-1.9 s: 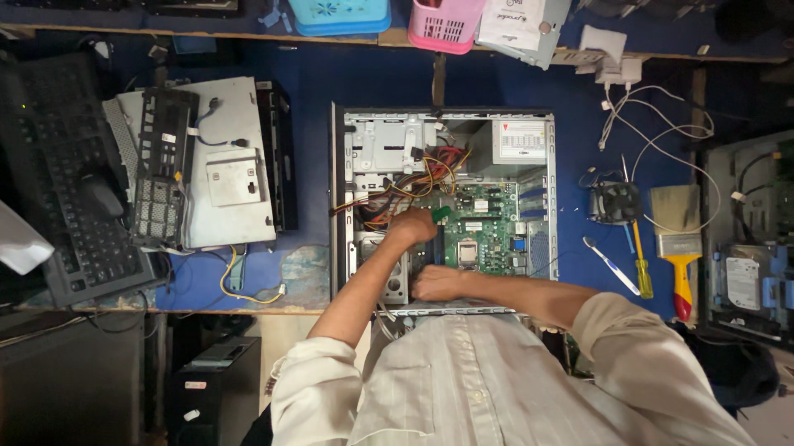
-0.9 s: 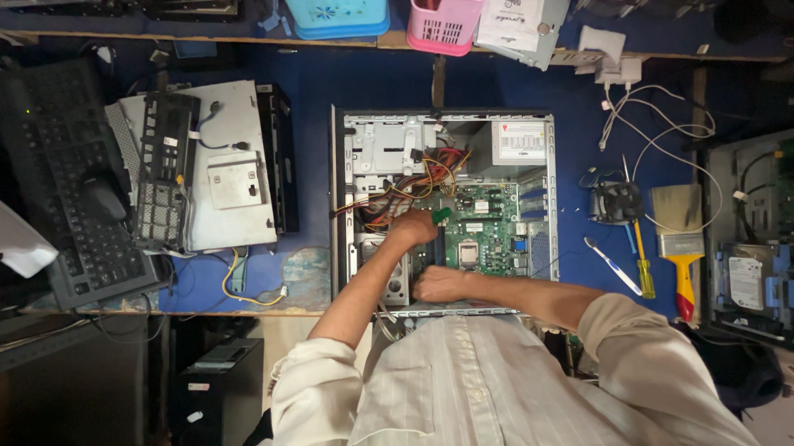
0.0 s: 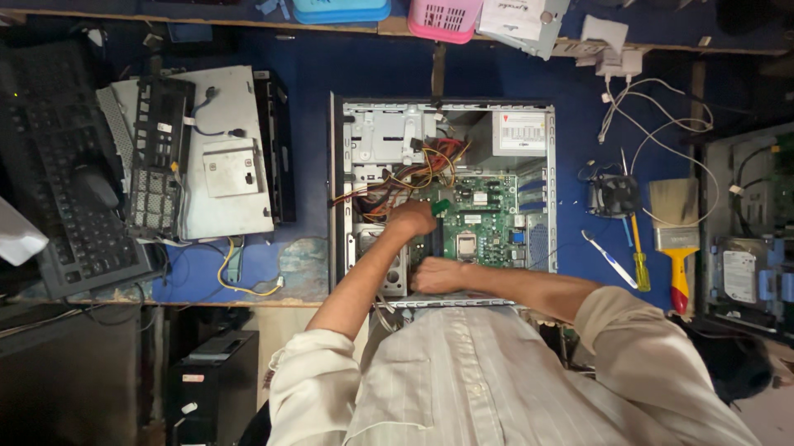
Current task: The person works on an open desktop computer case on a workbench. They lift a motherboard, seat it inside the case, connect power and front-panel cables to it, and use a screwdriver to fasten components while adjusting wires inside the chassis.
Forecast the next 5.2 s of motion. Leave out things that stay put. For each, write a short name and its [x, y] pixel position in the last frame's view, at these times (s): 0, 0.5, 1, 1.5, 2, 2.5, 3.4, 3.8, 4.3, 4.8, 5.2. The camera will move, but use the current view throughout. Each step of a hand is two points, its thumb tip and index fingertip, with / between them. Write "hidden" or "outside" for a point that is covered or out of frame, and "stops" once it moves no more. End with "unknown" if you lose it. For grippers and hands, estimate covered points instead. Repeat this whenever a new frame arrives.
green-handled screwdriver: [439, 208] [462, 207] [463, 253] [431, 279] [425, 285] [424, 286] [421, 283] [416, 285] [404, 290] [409, 291] [405, 297]
left hand: [432, 220]/[425, 217] [456, 223]/[453, 216] [462, 268]/[464, 252] [428, 289]/[440, 263] [423, 293]/[431, 277] [420, 294]/[435, 276] [418, 296]/[418, 283] [416, 300]/[416, 284] [414, 300]/[416, 283] [416, 300]/[414, 283] [408, 302]/[407, 287]
right hand: [422, 291]/[424, 286] [466, 235]/[467, 222] [471, 261]/[468, 241] [440, 291]/[430, 274] [437, 292]/[425, 276] [438, 298]/[426, 284] [425, 302]/[424, 285] [414, 301]/[427, 284] [417, 307]/[421, 287] [426, 304]/[428, 292] [397, 317]/[404, 305]

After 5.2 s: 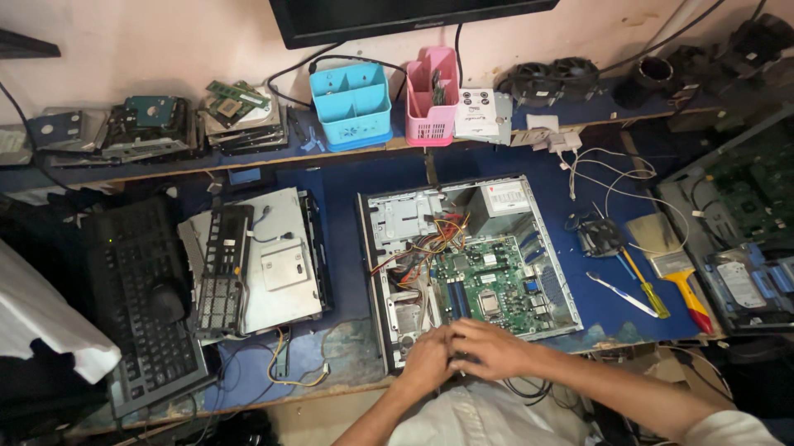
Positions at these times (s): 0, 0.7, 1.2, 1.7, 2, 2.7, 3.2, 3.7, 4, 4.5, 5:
left hand: [457, 362]/[453, 348] [452, 359]/[447, 349] [447, 364]/[444, 355] [443, 364]/[439, 358] [446, 366]/[441, 357] [444, 365]/[441, 360] [445, 368]/[439, 359] [450, 368]/[441, 359] [448, 364]/[442, 360] stops
right hand: [453, 366]/[456, 353] [437, 353]/[457, 360] [432, 359]/[456, 362] [435, 346]/[450, 361] [442, 368]/[451, 370] [438, 353]/[453, 366] [437, 360]/[452, 365] [435, 365]/[461, 366] [432, 353]/[450, 364] [438, 341]/[444, 357] [440, 341]/[446, 360]

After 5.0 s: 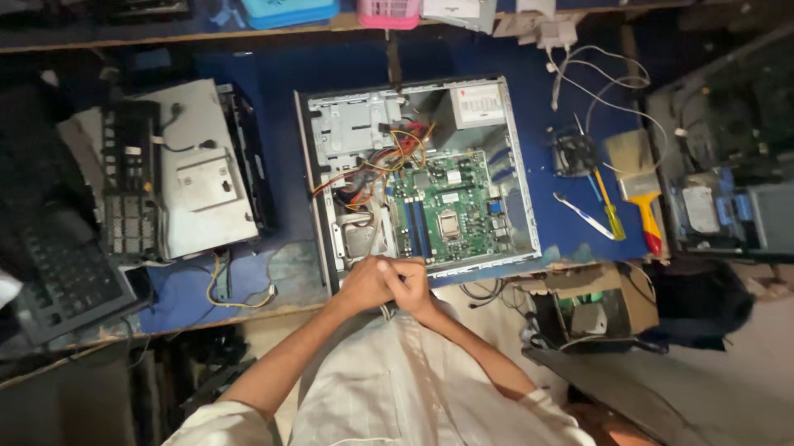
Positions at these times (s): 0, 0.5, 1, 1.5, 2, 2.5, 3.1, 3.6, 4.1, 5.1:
green-handled screwdriver: [401, 278] [449, 238] [492, 203] [530, 173] hidden hidden [536, 207] stops
left hand: [398, 285]/[397, 276] [413, 274]/[408, 254] [448, 252]/[444, 238] [425, 193]/[424, 185] [419, 187]/[420, 181] [420, 186]/[423, 180] [489, 162]/[494, 156] [475, 165]/[475, 160] [478, 167]/[483, 161] [480, 168]/[478, 168]
right hand: [389, 263]/[395, 281] [574, 237]/[571, 248] [534, 222]/[535, 213] [520, 166]/[526, 156] [516, 157]/[511, 152] [520, 183]/[516, 174] [505, 155]/[505, 149] [498, 154]/[499, 137] [513, 145]/[531, 121] [508, 145]/[525, 121]

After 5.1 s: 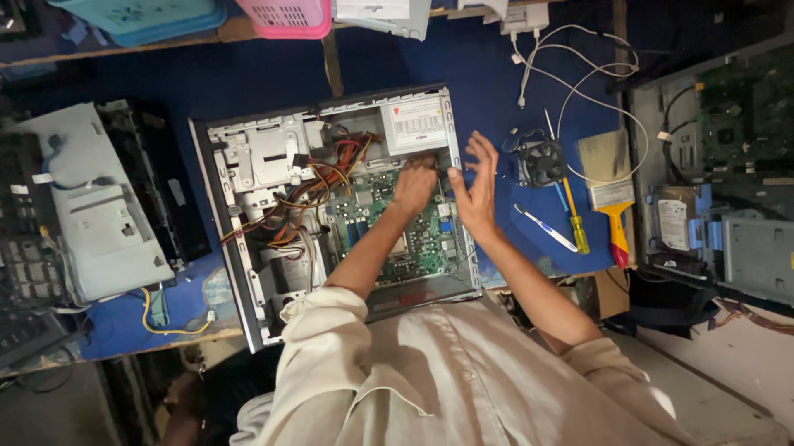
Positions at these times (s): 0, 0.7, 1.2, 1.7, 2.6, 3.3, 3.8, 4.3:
green-handled screwdriver: [485, 231] [485, 231] [475, 210] [502, 289] [459, 159] stops
left hand: [433, 176]/[432, 174] [426, 179]/[431, 171] [430, 175]/[430, 170] [429, 183]/[434, 170] [440, 178]/[443, 168] stops
right hand: [451, 169]/[472, 138] [559, 209]/[557, 209] [476, 203]/[482, 197] [524, 296]/[517, 292] [450, 173]/[455, 150] [446, 169]/[450, 150] stops

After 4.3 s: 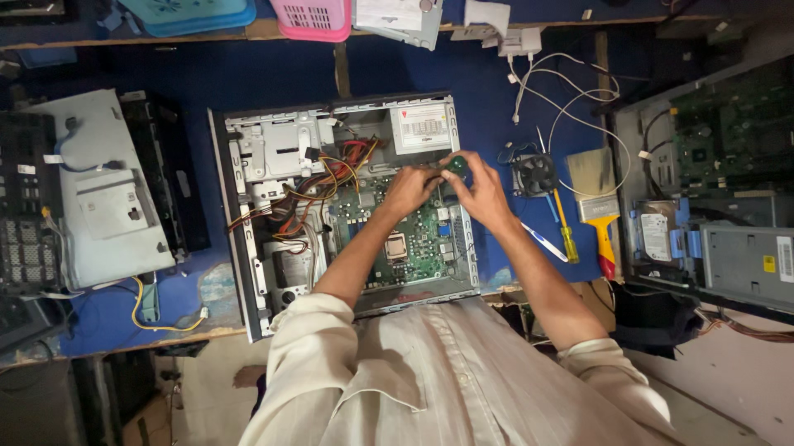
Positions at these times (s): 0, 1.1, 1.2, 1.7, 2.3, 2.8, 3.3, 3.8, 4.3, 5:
green-handled screwdriver: [455, 166] [452, 175] [453, 169] [452, 178] [451, 179] [451, 171] [451, 169] [449, 174] [428, 191] [431, 182]
left hand: [440, 180]/[441, 175] [456, 182]/[459, 160] [457, 183]/[456, 160] [454, 186]/[452, 163] [454, 182]/[452, 162] [451, 177]/[448, 157] [446, 177]/[445, 159] [451, 179]/[444, 167] [444, 191]/[435, 172] [440, 185]/[432, 167]
right hand: [447, 173]/[450, 154] [454, 181]/[463, 161] [454, 177]/[467, 161] [451, 178]/[472, 169] [456, 189]/[449, 165] [460, 181]/[455, 160] [459, 174]/[453, 152] [447, 177]/[454, 162] [426, 165]/[433, 185] [422, 165]/[438, 179]

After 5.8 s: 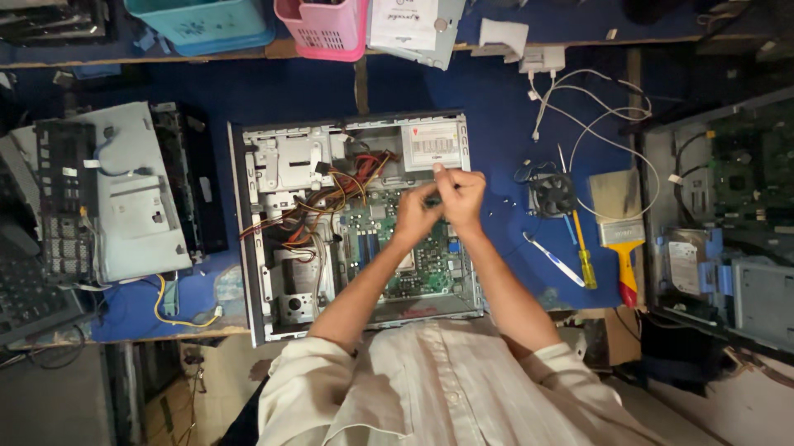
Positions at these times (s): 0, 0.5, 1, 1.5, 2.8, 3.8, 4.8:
green-handled screwdriver: [434, 197] [439, 203] [420, 187] [324, 244] [247, 245] [253, 246] [253, 243]
left hand: [446, 205]/[446, 186] [448, 207]/[449, 186] [429, 201]/[427, 186] [335, 263]/[334, 248] [251, 258]/[243, 249] stops
right hand: [440, 167]/[445, 191] [448, 171]/[452, 197] [477, 165]/[479, 160] [481, 176]/[482, 178] [384, 220]/[380, 214] [381, 226]/[381, 222] [390, 233]/[385, 225]

